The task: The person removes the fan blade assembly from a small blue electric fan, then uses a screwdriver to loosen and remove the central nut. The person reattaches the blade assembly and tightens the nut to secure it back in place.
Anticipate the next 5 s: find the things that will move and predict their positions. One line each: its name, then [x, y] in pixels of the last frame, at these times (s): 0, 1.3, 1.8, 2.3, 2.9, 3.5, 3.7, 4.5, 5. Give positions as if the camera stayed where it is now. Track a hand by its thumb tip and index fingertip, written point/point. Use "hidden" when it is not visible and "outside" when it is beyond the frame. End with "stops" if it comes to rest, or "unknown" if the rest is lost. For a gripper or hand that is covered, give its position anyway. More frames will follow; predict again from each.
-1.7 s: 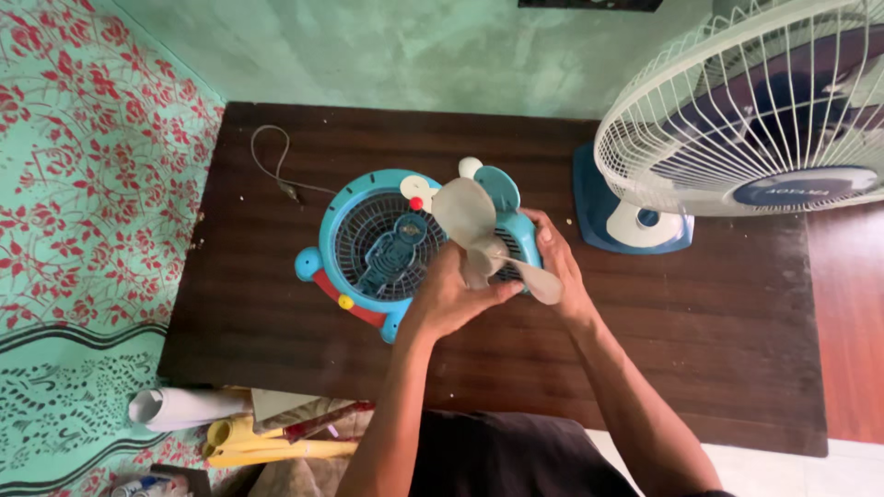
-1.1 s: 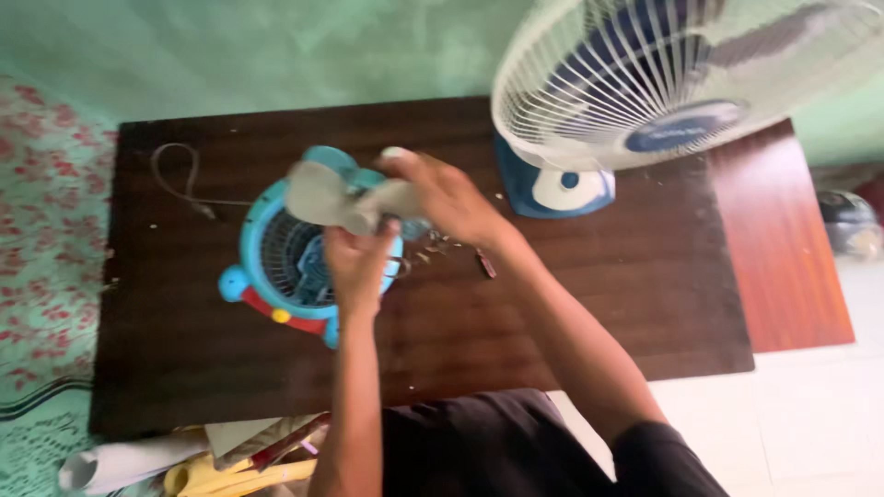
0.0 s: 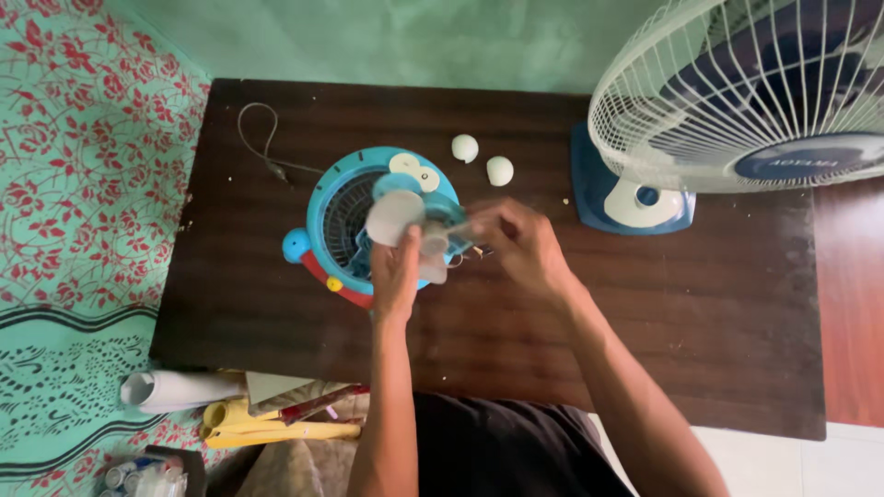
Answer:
three-blade fan rotor with blue motor housing: [421, 229] [397, 237] [412, 239] [429, 218] [446, 217] [456, 218] [461, 207] [457, 207] [445, 212]
left hand: [416, 228]/[417, 209] [404, 247]/[386, 232] [426, 250]/[410, 230] [451, 231]/[414, 195] [451, 237]/[446, 214] [454, 243]/[450, 222] [454, 226]/[442, 194] [443, 220]/[443, 199] [428, 222]/[425, 201]
right hand: [477, 226]/[472, 223] [436, 287]/[440, 272] [515, 236]/[508, 225] [498, 237]/[492, 227] [504, 235]/[498, 218] [489, 223]/[490, 214] [490, 220]/[487, 209] [485, 227]/[483, 208] [523, 216]/[516, 203]

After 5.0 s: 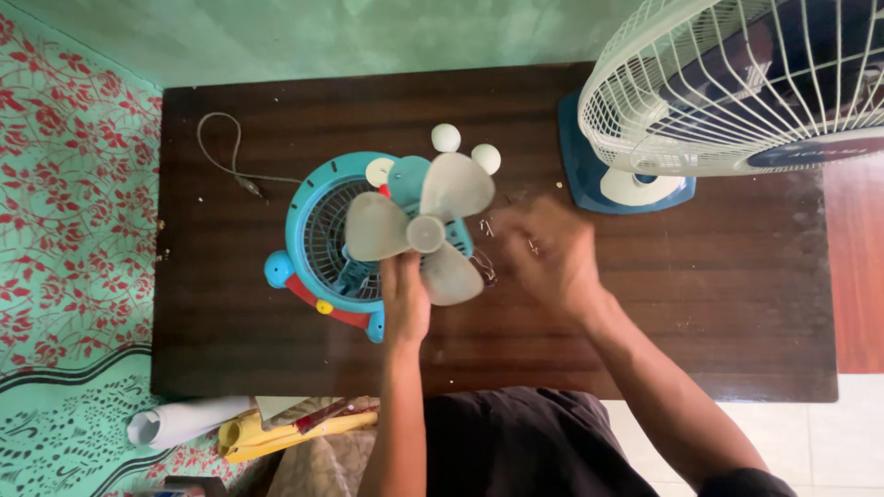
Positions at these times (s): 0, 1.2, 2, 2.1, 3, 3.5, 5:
three-blade fan rotor with blue motor housing: [425, 228] [455, 216] [469, 227] [465, 231] [456, 197] [470, 205] [490, 226]
left hand: [409, 244]/[403, 217] [452, 243]/[420, 198] [476, 248]/[448, 205] [477, 246]/[449, 201] [453, 231]/[428, 195] [449, 235]/[432, 196] [470, 248]/[470, 230]
right hand: [511, 228]/[502, 216] [497, 245]/[490, 236] [489, 248]/[467, 234] [486, 247]/[467, 233] [467, 210]/[464, 175] [499, 209]/[528, 167] [527, 216]/[506, 211]

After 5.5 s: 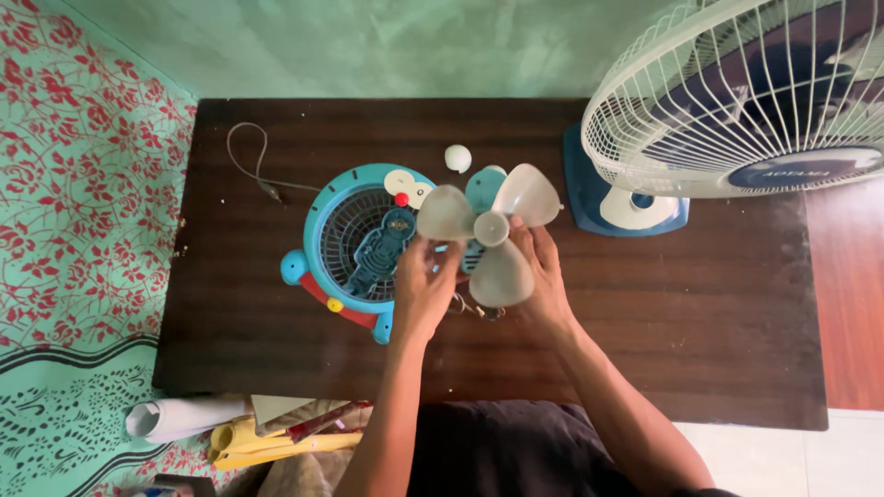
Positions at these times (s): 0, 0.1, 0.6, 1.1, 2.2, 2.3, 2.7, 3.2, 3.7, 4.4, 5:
three-blade fan rotor with blue motor housing: [489, 231] [479, 226] [438, 221] [441, 216] [416, 214] [414, 213] [413, 212] [416, 215] [413, 214] [407, 206] [412, 202]
red-handled screwdriver: [529, 273] [529, 273] [529, 273] [555, 235] [527, 241] [515, 240] [488, 240] [464, 229] [465, 232] [461, 220] [465, 213]
left hand: [469, 239]/[462, 225] [479, 247]/[469, 224] [445, 221]/[439, 211] [452, 217]/[427, 192] [432, 225]/[414, 203] [429, 222]/[411, 200] [426, 221]/[404, 196] [432, 225]/[410, 201] [434, 224]/[404, 200] [437, 218]/[386, 190] [441, 213]/[391, 180]
right hand: [517, 219]/[495, 217] [510, 220]/[491, 216] [539, 222]/[533, 221] [561, 253]/[559, 249] [533, 248]/[526, 226] [523, 255]/[514, 233] [505, 261]/[495, 232] [498, 262]/[487, 242] [488, 254]/[485, 237] [490, 249]/[477, 225] [484, 236]/[472, 206]

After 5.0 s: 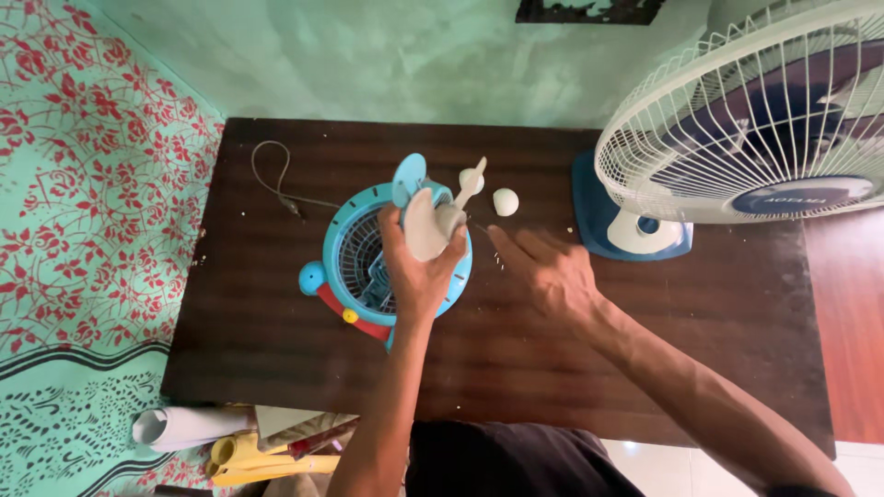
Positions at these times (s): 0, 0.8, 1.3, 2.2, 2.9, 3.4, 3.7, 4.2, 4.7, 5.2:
three-blade fan rotor with blue motor housing: [437, 217] [441, 226] [445, 216] [451, 215] [454, 220] [453, 213] [455, 220] [465, 221] stops
red-handled screwdriver: [486, 229] [489, 244] [493, 239] [496, 235] [498, 242] [494, 240] [507, 252] [503, 251] [506, 244] hidden
left hand: [464, 229]/[418, 196] [464, 234]/[426, 203] [467, 232]/[431, 200] [473, 230]/[438, 205] [477, 239]/[440, 203] [475, 231]/[439, 203] [479, 238]/[438, 202] [483, 242]/[446, 204] [486, 236]/[450, 202] [484, 234]/[451, 196]
right hand: [504, 252]/[494, 223] [508, 260]/[507, 240] [505, 254]/[508, 251] [521, 267]/[498, 232] [511, 263]/[503, 243] [531, 269]/[500, 232] [512, 254]/[511, 243] [518, 258]/[509, 248] [520, 269]/[507, 241] [534, 281]/[509, 245]

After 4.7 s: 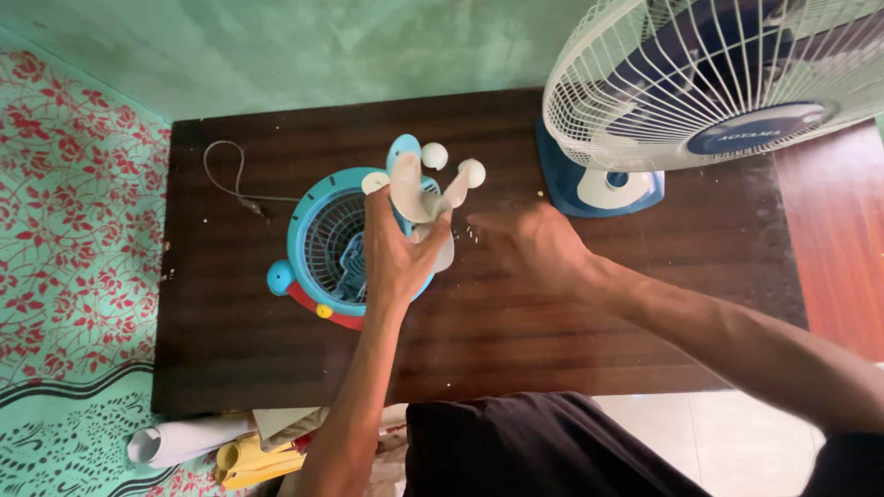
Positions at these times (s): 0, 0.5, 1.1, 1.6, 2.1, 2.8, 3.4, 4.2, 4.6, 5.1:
three-blade fan rotor with blue motor housing: [424, 197] [418, 197] [436, 194] [442, 193] [469, 188] [425, 190] [417, 192] [399, 198] [403, 195] [409, 182]
left hand: [446, 215]/[405, 186] [444, 214]/[404, 179] [459, 209]/[421, 181] [466, 205]/[433, 172] [489, 199]/[452, 157] [445, 194]/[417, 164] [436, 199]/[403, 166] [406, 200]/[384, 173] [409, 200]/[398, 177] [435, 198]/[386, 168]
right hand: [487, 244]/[469, 218] [503, 254]/[472, 222] [515, 247]/[490, 222] [524, 239]/[506, 215] [543, 239]/[537, 217] [512, 228]/[502, 214] [491, 235]/[487, 208] [485, 234]/[485, 220] [504, 244]/[483, 220] [486, 242]/[473, 207]

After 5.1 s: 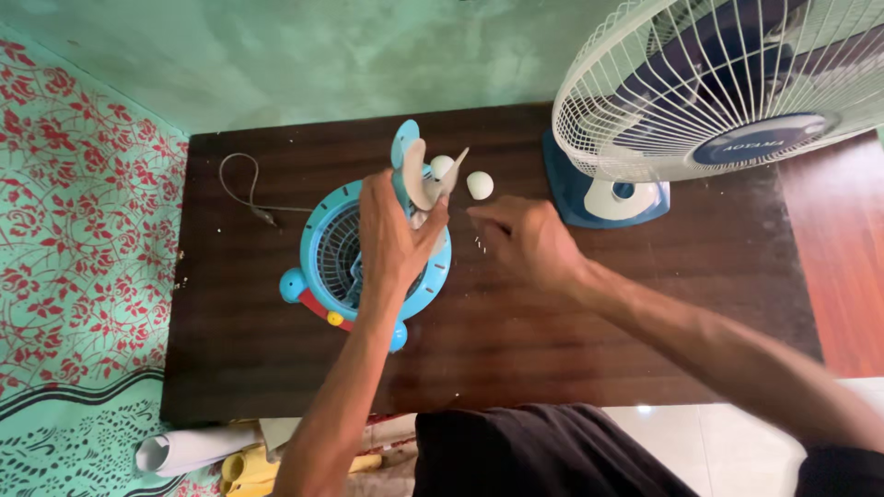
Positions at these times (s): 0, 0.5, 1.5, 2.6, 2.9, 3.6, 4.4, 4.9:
three-blade fan rotor with blue motor housing: [421, 186] [423, 195] [436, 191] [415, 201] [413, 210] [423, 229] [436, 200] [435, 228]
red-handled screwdriver: [467, 214] [469, 215] [474, 218] [460, 223] [463, 239] [474, 167] [453, 163] [460, 201]
left hand: [446, 202]/[400, 172] [440, 202]/[400, 179] [452, 212]/[411, 181] [433, 211]/[396, 186] [432, 224]/[396, 189] [421, 228]/[429, 212] [389, 212]/[408, 185] [405, 233]/[417, 208]
right hand: [495, 247]/[483, 212] [488, 246]/[469, 219] [491, 234]/[482, 217] [489, 244]/[467, 219] [482, 242]/[471, 245] [478, 198]/[470, 212] [450, 254]/[465, 188] [468, 255]/[461, 208]

